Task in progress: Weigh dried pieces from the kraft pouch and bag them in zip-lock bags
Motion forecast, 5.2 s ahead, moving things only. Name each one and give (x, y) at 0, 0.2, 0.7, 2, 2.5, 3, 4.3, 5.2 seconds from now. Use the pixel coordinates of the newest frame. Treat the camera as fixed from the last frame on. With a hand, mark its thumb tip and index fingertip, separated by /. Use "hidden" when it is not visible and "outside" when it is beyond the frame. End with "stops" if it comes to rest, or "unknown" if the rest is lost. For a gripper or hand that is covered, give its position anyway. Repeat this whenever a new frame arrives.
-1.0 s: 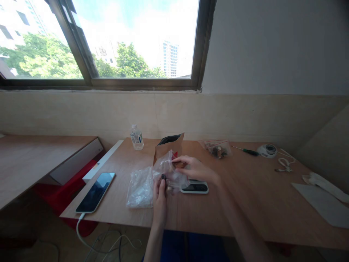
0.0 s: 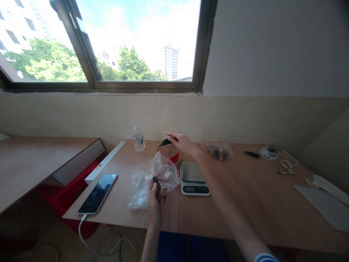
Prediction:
clear zip-lock bag: (165, 173) (167, 174) (171, 167) (169, 173) (166, 175) (166, 178) (178, 191) (154, 187)
tan and dark dried pieces: (158, 185) (159, 184) (172, 177) (188, 162) (171, 138) hidden hidden hidden
left hand: (157, 184)/(156, 175) (160, 186)/(158, 173) (174, 186)/(167, 172) (157, 181)/(159, 184) (152, 183)/(154, 184) (151, 185)/(155, 188) (172, 188)/(168, 185) (144, 186)/(141, 184)
right hand: (169, 139)/(164, 134) (174, 140)/(169, 135) (181, 170)/(176, 168) (185, 169)/(187, 158) (173, 138)/(172, 134) (179, 146)/(172, 143) (182, 169)/(178, 173) (197, 165)/(197, 161)

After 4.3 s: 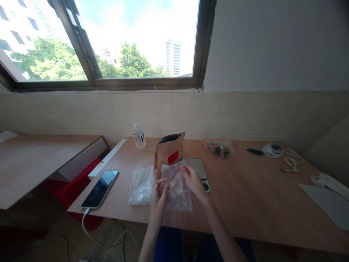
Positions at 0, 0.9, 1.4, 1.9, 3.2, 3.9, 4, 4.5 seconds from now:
clear zip-lock bag: (176, 188) (152, 184) (144, 183) (145, 180) (142, 185) stops
clear zip-lock bag: (221, 149) (221, 149) (221, 148) (216, 167) (176, 183) (192, 185) (201, 184) (190, 179)
left hand: (170, 184)/(167, 181) (143, 182)/(141, 180) (143, 181)/(134, 172) (151, 183)/(151, 176) (182, 185)/(183, 192) (184, 189)/(183, 201) (186, 193)/(184, 204) (183, 193)/(184, 183)
right hand: (181, 166)/(177, 170) (197, 162)/(197, 158) (219, 154)/(218, 156) (229, 156)/(230, 156) (185, 187)/(181, 192) (207, 179)/(203, 181) (221, 177)/(216, 180) (206, 166)/(201, 169)

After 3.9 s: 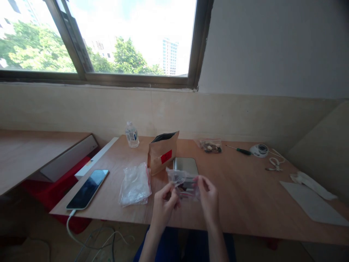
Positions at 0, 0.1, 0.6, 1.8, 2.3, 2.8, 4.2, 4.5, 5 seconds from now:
clear zip-lock bag: (184, 184) (192, 183) (182, 178) (171, 174) (167, 170) (160, 169) (152, 167) (153, 168) (161, 172)
brown dried pieces: hidden hidden hidden (182, 179) (182, 172) (176, 168) hidden hidden hidden
tan and dark dried pieces: hidden hidden hidden hidden hidden hidden (156, 176) (161, 177) (166, 175)
left hand: (176, 188)/(175, 200) (178, 192)/(176, 203) (175, 192)/(177, 182) (169, 184)/(169, 182) (167, 182)/(169, 177) (161, 181)/(163, 180) (151, 180)/(152, 179) (156, 181)/(156, 176) (157, 183)/(160, 176)
right hand: (199, 178)/(195, 180) (212, 176)/(207, 179) (198, 165)/(194, 168) (171, 185)/(168, 173) (172, 174)/(171, 170) (175, 169)/(175, 167) (170, 141)/(164, 137) (169, 174)/(162, 167) (166, 179)/(163, 174)

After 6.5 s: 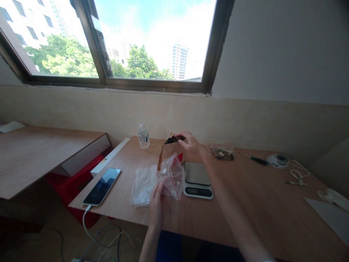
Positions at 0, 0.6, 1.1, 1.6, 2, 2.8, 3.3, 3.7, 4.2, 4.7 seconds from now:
clear zip-lock bag: (171, 176) (172, 177) (171, 177) (176, 179) (183, 188) (148, 183) (147, 186) stops
clear zip-lock bag: (222, 154) (222, 154) (222, 154) (222, 154) (222, 154) (223, 152) (229, 171) (218, 206) (199, 188) (197, 189)
left hand: (162, 184)/(166, 179) (163, 184)/(166, 179) (162, 183)/(166, 179) (171, 186)/(172, 182) (176, 189)/(175, 189) (140, 184)/(133, 176) (162, 181)/(163, 175) (210, 201)/(205, 206) (197, 184)/(196, 191) (201, 189)/(199, 195)
right hand: (178, 140)/(174, 137) (178, 140)/(178, 141) (179, 139)/(179, 142) (181, 168)/(181, 163) (193, 170)/(191, 171) (217, 159)/(216, 158) (251, 168)/(255, 171) (232, 185)/(233, 185) (201, 193)/(200, 191) (202, 191)/(199, 193)

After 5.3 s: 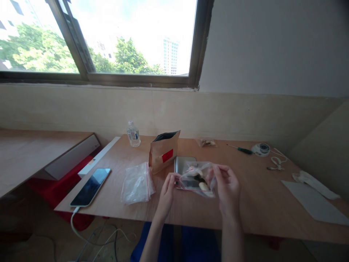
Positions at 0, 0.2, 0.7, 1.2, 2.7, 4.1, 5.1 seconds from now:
clear zip-lock bag: (196, 179) (184, 175) (168, 176) (169, 174) (160, 176) (162, 178) (170, 171)
pale and dark dried slices: hidden hidden hidden (171, 171) (168, 128) hidden hidden
pale and dark dried slices: hidden hidden hidden hidden (157, 188) (159, 188) (170, 169)
right hand: (214, 167)/(214, 169) (200, 160)/(198, 162) (174, 175)/(171, 164) (174, 166)/(169, 160) (164, 133)/(168, 124) (165, 137)/(162, 141) (168, 180)/(164, 172)

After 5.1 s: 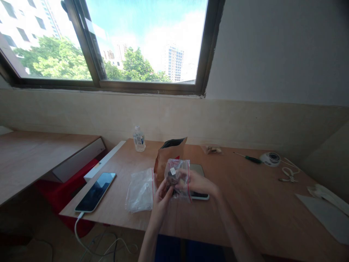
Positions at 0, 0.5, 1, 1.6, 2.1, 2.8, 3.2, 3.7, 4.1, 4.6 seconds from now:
clear zip-lock bag: (178, 178) (175, 177) (176, 183) (176, 182) (168, 180) (160, 180) (161, 179) (161, 180) (163, 181) (164, 178)
pale and dark dried slices: (178, 177) (178, 173) (178, 175) (178, 178) (182, 174) (170, 140) (171, 143) (173, 141) (171, 143) (174, 142)
left hand: (173, 187)/(171, 176) (169, 185)/(168, 175) (172, 186)/(171, 181) (172, 185)/(176, 187) (161, 182)/(164, 177) (148, 182)/(153, 178) (149, 183)/(153, 178) (149, 183)/(153, 178) (150, 183)/(155, 176) (154, 185)/(156, 175)
right hand: (176, 189)/(171, 180) (182, 180)/(177, 175) unknown

